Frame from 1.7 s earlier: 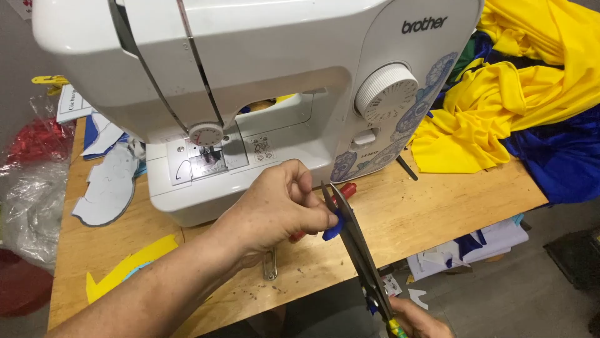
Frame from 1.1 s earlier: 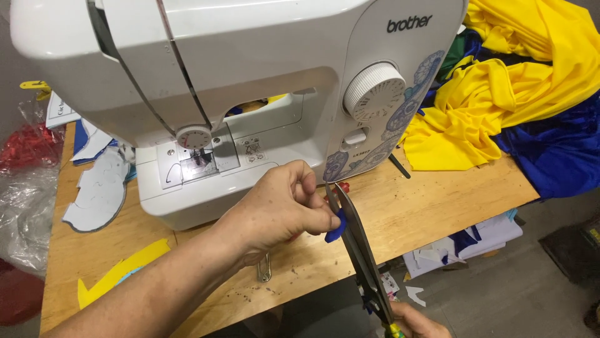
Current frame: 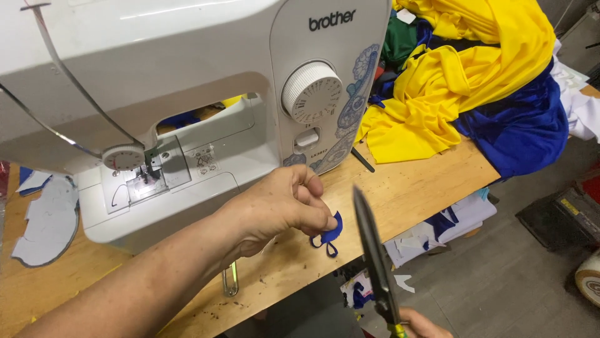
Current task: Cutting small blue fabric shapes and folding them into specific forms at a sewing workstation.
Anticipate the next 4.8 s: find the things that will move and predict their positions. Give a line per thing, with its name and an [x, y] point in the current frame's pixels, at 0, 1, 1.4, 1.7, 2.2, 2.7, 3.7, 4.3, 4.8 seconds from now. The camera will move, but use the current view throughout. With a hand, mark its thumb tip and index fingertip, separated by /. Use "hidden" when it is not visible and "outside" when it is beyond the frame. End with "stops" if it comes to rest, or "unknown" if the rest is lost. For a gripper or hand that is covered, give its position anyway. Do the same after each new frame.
large scissors with green-yellow handles: [385, 300] [410, 144] [404, 144] stops
small blue fabric circle: [333, 228] [324, 239] [322, 243] [319, 240] [309, 236] [295, 249] [277, 246] [268, 248] [210, 286]
curly blue fabric offcut: [325, 247] hidden hidden hidden hidden [330, 262] stops
left hand: [333, 227]/[324, 196] [315, 236]/[319, 222] [310, 237]/[311, 226] [304, 235]/[307, 227] [281, 230]/[292, 220] [283, 237]/[285, 223] [261, 239]/[260, 217] [252, 238]/[246, 219] [194, 278]/[196, 268]
right hand: [399, 322]/[387, 318] [416, 175]/[414, 147] [383, 194]/[378, 194] [333, 249]/[325, 244] [314, 243]/[312, 243] [292, 253]/[294, 255] [281, 253]/[279, 248] [273, 251]/[278, 232] [358, 259]/[356, 254]

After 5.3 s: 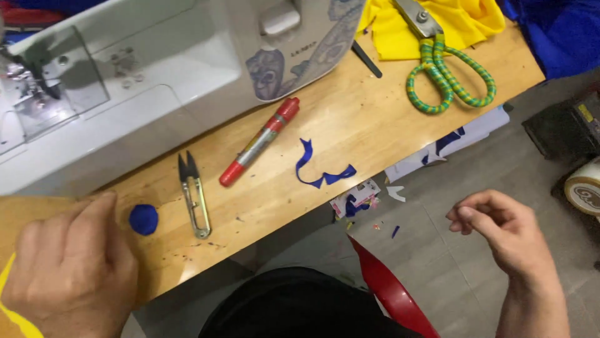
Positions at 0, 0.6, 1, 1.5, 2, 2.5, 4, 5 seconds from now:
larger blue satin piece: hidden hidden hidden hidden hidden [438, 274] [299, 230] [251, 278]
left hand: [93, 201]/[112, 197] [364, 206]/[361, 172] [369, 202]/[358, 167] [303, 197]/[317, 194] [353, 212]/[345, 180] [447, 279]/[437, 259] [290, 209]/[270, 206] [228, 267]/[221, 260]
right hand: [461, 211]/[459, 211] [367, 230]/[362, 224] [384, 212]/[383, 203] [460, 209]/[462, 208] [479, 158]/[482, 161] [475, 285]/[465, 286] unknown

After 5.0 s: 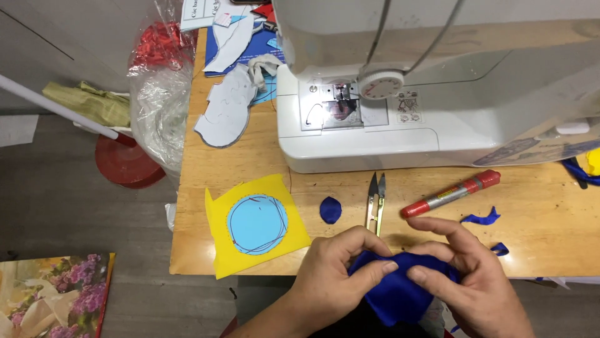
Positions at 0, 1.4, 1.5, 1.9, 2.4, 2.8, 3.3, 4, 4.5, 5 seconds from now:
larger blue satin piece: [401, 284] [401, 277] [406, 277] [423, 279] [415, 278] [416, 296] [412, 292] [430, 278] [420, 279] [428, 274]
left hand: [395, 268]/[388, 259] [365, 238]/[349, 218] [380, 245]/[364, 226] [418, 282]/[413, 274] [385, 275]/[394, 267] [396, 282]/[381, 280] [385, 261]/[378, 269] [420, 234]/[420, 253] [451, 267]/[442, 267] [441, 226]/[438, 232]
right hand: [417, 267]/[412, 221] [437, 253]/[428, 244] [439, 252]/[428, 239] [445, 255]/[430, 232] [424, 274]/[428, 235] [424, 277]/[427, 252] [434, 260]/[416, 245] [457, 290]/[464, 264] [443, 298]/[442, 256] [473, 321]/[467, 307]

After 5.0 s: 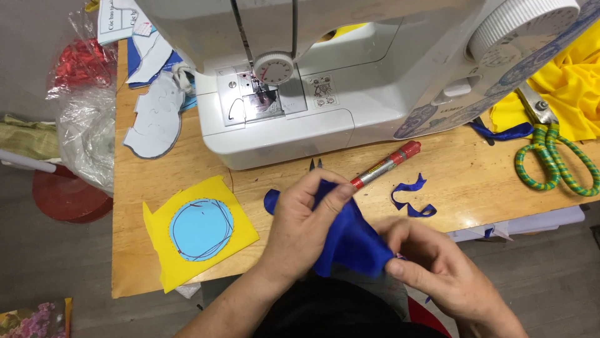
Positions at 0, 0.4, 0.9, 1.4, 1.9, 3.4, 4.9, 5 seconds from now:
larger blue satin piece: [350, 235] [381, 239] [400, 247] [376, 235] [373, 218] [368, 232] [425, 193] [428, 194]
left hand: [352, 189]/[353, 196] [394, 248]/[379, 193] [371, 250]/[377, 208] [374, 250]/[385, 241] [368, 234]/[369, 221] [373, 228]/[369, 197] [421, 213]/[423, 189] [427, 213]/[431, 188]
right hand: [391, 267]/[389, 258] [391, 232]/[393, 232] [412, 217]/[402, 218] [397, 245]/[386, 211] [394, 262]/[392, 231] [377, 246]/[387, 217] [437, 221]/[440, 172] [436, 216]/[441, 171]

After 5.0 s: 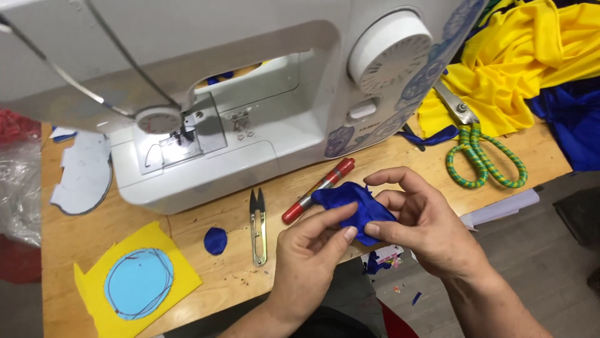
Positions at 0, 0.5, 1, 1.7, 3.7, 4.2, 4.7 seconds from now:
large scissors with green-yellow handles: [468, 123] [468, 123] [468, 123] [468, 123] hidden [427, 304] [445, 290]
larger blue satin piece: [356, 210] [358, 225] [342, 228] [342, 221] [359, 221] [359, 237] [357, 237]
left hand: [355, 231]/[356, 205] [343, 226]/[331, 189] [336, 223]/[320, 183] [323, 230]/[300, 186] [365, 221]/[353, 216] [373, 234]/[360, 232] [374, 228]/[374, 217]
right hand: [368, 230]/[369, 185] [369, 241]/[360, 195] [365, 238]/[354, 204] [366, 249]/[356, 196] unknown

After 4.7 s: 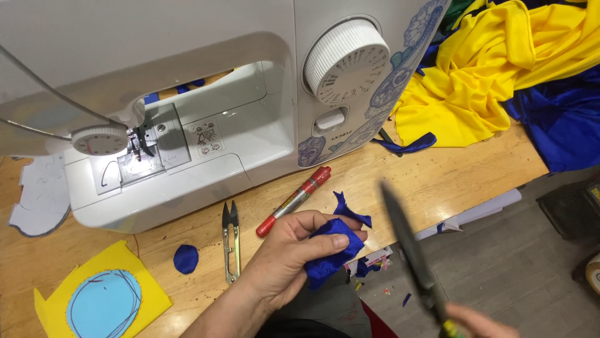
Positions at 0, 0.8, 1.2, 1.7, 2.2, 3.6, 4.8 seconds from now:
large scissors with green-yellow handles: [430, 296] [446, 123] [441, 121] stops
small blue fabric circle: [186, 259] [186, 259] [186, 259] [186, 259] [186, 259] [186, 259] [211, 281]
larger blue satin piece: [332, 252] [312, 279] [303, 276] [292, 278] [285, 285] [216, 323] [234, 276]
left hand: [348, 243]/[350, 230] [327, 269]/[321, 256] [321, 276]/[314, 263] [301, 259]/[300, 260] [295, 272]/[295, 268] [217, 337]/[212, 295] [198, 280]/[184, 251]
right hand: outside/[442, 307] [458, 157]/[453, 127] [328, 270]/[320, 258] [310, 278]/[310, 276] [307, 286]/[301, 274] [251, 319]/[249, 292] [247, 278]/[254, 241]

